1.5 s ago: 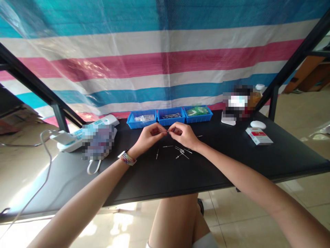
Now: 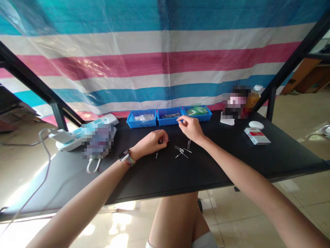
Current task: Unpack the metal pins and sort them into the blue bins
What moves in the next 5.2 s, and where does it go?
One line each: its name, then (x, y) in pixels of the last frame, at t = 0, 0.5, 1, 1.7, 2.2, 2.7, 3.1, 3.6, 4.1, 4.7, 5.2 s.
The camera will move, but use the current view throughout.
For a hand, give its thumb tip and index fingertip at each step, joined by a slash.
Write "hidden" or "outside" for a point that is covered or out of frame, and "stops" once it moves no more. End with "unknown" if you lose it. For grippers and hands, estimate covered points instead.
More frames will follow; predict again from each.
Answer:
thin metal pin: (167, 137) (166, 127) (169, 126) (167, 127) (168, 125) hidden hidden hidden hidden hidden hidden
thin metal pin: (157, 155) (157, 155) (157, 155) (157, 155) (157, 155) (157, 155) (162, 144) (168, 130) (166, 129) (167, 130) (171, 111)
left hand: (166, 143)/(167, 143) (165, 129)/(163, 126) (166, 130)/(166, 127) (164, 127)/(162, 133) (163, 128)/(163, 134) (160, 130)/(161, 133) (159, 129)/(161, 133) (166, 132)/(165, 132) (164, 127)/(162, 133) (165, 127)/(161, 132) (168, 133)/(167, 133)
right hand: (179, 122)/(177, 124) (167, 137)/(169, 133) (171, 128)/(170, 131) (169, 129)/(172, 128) (172, 126)/(173, 126) (171, 136)/(166, 138) (161, 152)/(162, 155) (171, 130)/(173, 128) (170, 128)/(173, 131) (169, 131)/(172, 129) (176, 116)/(176, 114)

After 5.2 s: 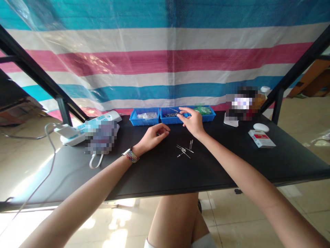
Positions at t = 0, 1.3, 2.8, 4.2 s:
thin metal pin: hidden (178, 150) (178, 150) (170, 127)
left hand: (170, 132)/(170, 132) (169, 137)/(168, 138) (174, 142)/(174, 141) (169, 128)/(166, 134)
right hand: (180, 115)/(179, 113) (176, 127)/(175, 128) (181, 113)/(181, 111) (172, 128)/(174, 127)

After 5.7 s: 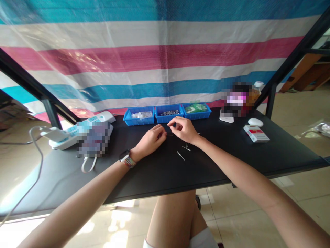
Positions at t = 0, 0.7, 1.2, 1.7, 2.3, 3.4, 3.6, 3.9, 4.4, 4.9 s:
thin metal pin: (170, 135) (164, 131) (166, 129) (165, 126) (165, 128) hidden hidden hidden hidden hidden
thin metal pin: (181, 156) (181, 156) (181, 156) (181, 156) (181, 156) (182, 152) (173, 133) (165, 127) stops
left hand: (166, 134)/(164, 139) (167, 128)/(164, 132) (167, 126)/(163, 128) (165, 125)/(162, 132) (165, 126)/(159, 131) (179, 151)/(179, 153) (170, 133)/(168, 136) (165, 126)/(162, 133) (166, 128)/(164, 125) (162, 123)/(159, 133)
right hand: (171, 128)/(169, 128) (164, 133)/(168, 136) (164, 130)/(168, 131) (166, 128)/(168, 127) (166, 128)/(169, 126) (177, 117)/(177, 121) (171, 125)/(173, 129) (167, 130)/(168, 129) (166, 124)/(168, 130) (167, 129)/(170, 127)

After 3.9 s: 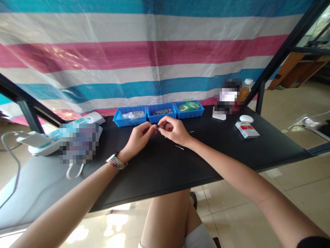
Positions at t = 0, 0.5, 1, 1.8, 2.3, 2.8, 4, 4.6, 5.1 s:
thin metal pin: (157, 127) (158, 126) (156, 127) (162, 114) hidden hidden hidden hidden hidden
thin metal pin: (180, 141) (180, 141) (180, 141) (180, 141) (175, 144) (161, 130) (165, 111) hidden hidden
thin metal pin: (179, 147) (179, 147) (179, 147) (179, 147) (179, 147) (179, 147) (179, 147) (165, 137) (158, 129)
left hand: (157, 126)/(154, 134) (158, 128)/(156, 125) (154, 123)/(152, 133) (165, 137)/(167, 132) (174, 152)/(179, 153) (160, 131)/(160, 132) (168, 147)/(165, 147) (164, 140)/(167, 136) (160, 129)/(155, 130)
right hand: (159, 130)/(160, 129) (158, 124)/(160, 130) (160, 129)/(162, 127) (165, 115)/(167, 115) (172, 118)/(172, 120) (163, 130)/(163, 129) (168, 112)/(169, 108) (166, 124)/(165, 126) (158, 133)/(161, 128)

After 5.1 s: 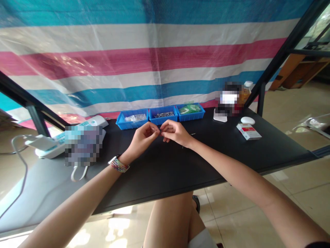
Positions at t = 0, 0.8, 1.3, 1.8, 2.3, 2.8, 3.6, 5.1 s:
thin metal pin: (193, 134) (193, 134) (193, 134) (193, 134) (181, 131) (162, 130) (165, 114) hidden
thin metal pin: (183, 147) (183, 147) (183, 147) (183, 147) (183, 147) (183, 147) (183, 147) (160, 130)
left hand: (162, 132)/(157, 132) (159, 129)/(155, 132) (156, 126)/(154, 132) (156, 128)/(155, 133) (156, 129)/(156, 134) (159, 132)/(158, 132) (157, 128)/(155, 136) (159, 130)/(157, 138)
right hand: (160, 135)/(163, 130) (163, 126)/(165, 130) (164, 126)/(166, 126) (181, 124)/(180, 124) (186, 133)/(186, 132) (166, 129)/(167, 128) (168, 116)/(167, 115) (163, 133)/(165, 130)

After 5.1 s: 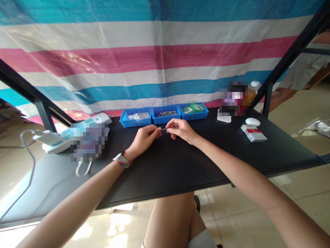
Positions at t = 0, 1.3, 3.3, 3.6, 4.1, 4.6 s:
blue plastic bin: (136, 118) (135, 117) (173, 126) (172, 125) (173, 109) (131, 117)
bunch of clear plastic pin bags: (138, 116) (143, 115) (170, 148) stops
left hand: (162, 129)/(160, 137) (143, 125)/(142, 118) (164, 124)/(167, 132) (166, 132)/(167, 139) (159, 123)/(164, 128) (122, 116)/(122, 114)
right hand: (166, 131)/(168, 129) (181, 114)/(180, 117) (171, 124)/(165, 118) (170, 124)/(164, 115) (179, 102)/(170, 98) (172, 123)/(166, 113)

